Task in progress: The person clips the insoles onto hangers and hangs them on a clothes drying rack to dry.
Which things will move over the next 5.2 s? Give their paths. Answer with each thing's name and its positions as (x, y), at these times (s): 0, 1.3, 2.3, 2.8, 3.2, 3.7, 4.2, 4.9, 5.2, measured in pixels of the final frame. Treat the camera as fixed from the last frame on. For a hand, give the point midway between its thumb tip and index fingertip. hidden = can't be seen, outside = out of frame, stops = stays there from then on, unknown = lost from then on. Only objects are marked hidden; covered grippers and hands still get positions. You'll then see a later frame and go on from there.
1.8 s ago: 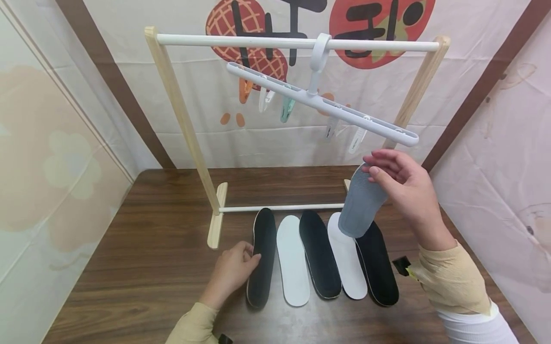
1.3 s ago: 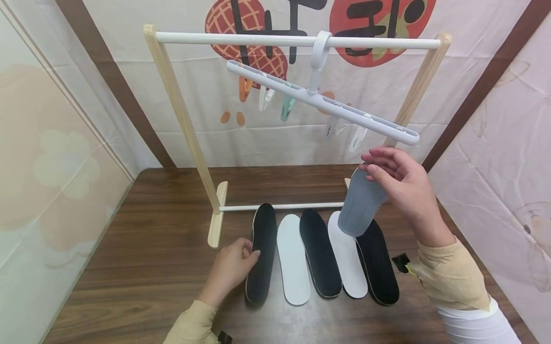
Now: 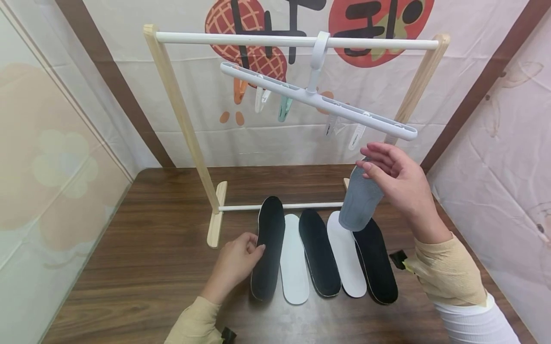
black insole: (268, 248) (278, 238) (283, 236) (289, 234) (293, 229) (298, 225) (303, 222) (312, 216) (315, 214)
gray insole: (362, 195) (357, 190) (357, 188) (355, 187) (358, 178) (357, 183) stops
left hand: (249, 243) (260, 235) (265, 234) (269, 230) (274, 226) (279, 223) (283, 221) (291, 215) (294, 214)
right hand: (353, 155) (347, 148) (347, 142) (347, 139) (348, 133) (346, 129) (346, 128) (344, 124) (345, 120)

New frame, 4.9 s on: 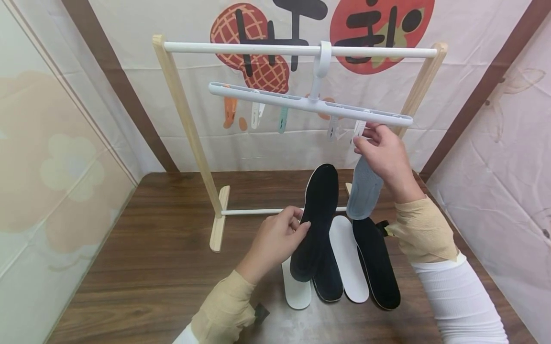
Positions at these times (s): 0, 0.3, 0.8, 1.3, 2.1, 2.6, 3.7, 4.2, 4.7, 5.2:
black insole: (316, 221) (319, 219) (320, 216) (323, 212) (327, 209) (329, 208) (333, 205) stops
left hand: (295, 220) (297, 218) (299, 215) (302, 211) (305, 209) (307, 208) (311, 204) stops

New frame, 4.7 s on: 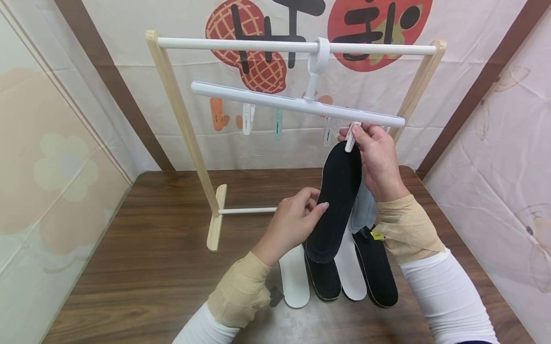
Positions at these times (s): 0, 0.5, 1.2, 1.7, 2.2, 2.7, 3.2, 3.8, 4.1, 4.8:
black insole: (335, 202) (336, 202) (335, 200) (330, 198) (329, 196) (329, 194) (328, 192) (327, 188) (329, 187) (330, 184)
left hand: (313, 201) (313, 202) (308, 211) (302, 216) (296, 221) (293, 223) (286, 226) (278, 232) (273, 237) (267, 256)
right hand: (339, 124) (338, 127) (337, 127) (333, 129) (331, 133) (333, 137) (331, 141) (330, 148) (328, 156) (330, 171)

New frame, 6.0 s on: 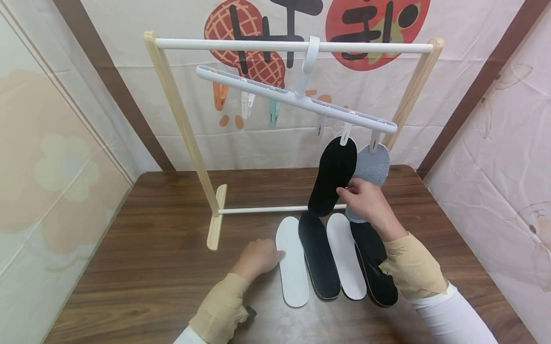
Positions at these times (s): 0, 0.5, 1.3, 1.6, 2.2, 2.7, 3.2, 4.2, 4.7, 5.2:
white insole: (292, 261) (294, 260) (289, 259) (287, 258) (282, 256) (282, 254) (282, 251) (284, 243) (285, 240) (286, 237)
left hand: (267, 254) (269, 254) (267, 247) (268, 242) (267, 239) (265, 236) (266, 234) (267, 227) (268, 223) (269, 221)
right hand: (329, 189) (330, 202) (328, 191) (327, 187) (325, 178) (324, 174) (322, 173) (320, 168) (321, 166) (318, 163)

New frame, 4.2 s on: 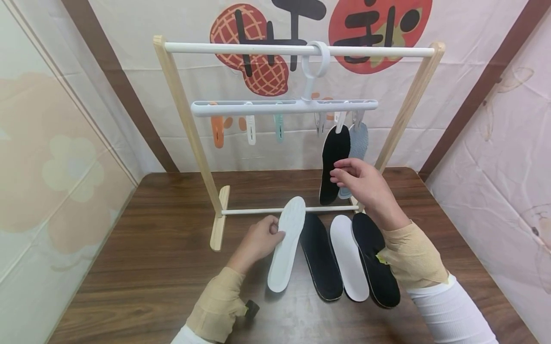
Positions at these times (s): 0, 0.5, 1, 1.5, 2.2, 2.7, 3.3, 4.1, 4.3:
white insole: (287, 244) (288, 240) (289, 238) (290, 234) (293, 229) (295, 226) (297, 221) (297, 216) (298, 214)
left hand: (270, 228) (271, 224) (272, 222) (273, 218) (276, 214) (278, 212) (279, 208) (280, 204) (280, 203)
right hand: (323, 170) (323, 167) (321, 165) (320, 163) (318, 160) (317, 155) (315, 146) (313, 137) (312, 134)

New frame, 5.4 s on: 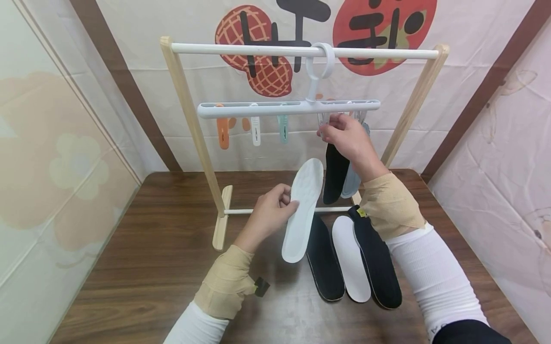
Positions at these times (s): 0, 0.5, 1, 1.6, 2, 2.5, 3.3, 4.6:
white insole: (302, 210) (303, 210) (304, 209) (304, 206) (306, 204) (307, 200) (308, 197) (310, 195)
left hand: (284, 198) (285, 199) (285, 198) (285, 197) (286, 196) (287, 193) (288, 190) (290, 187)

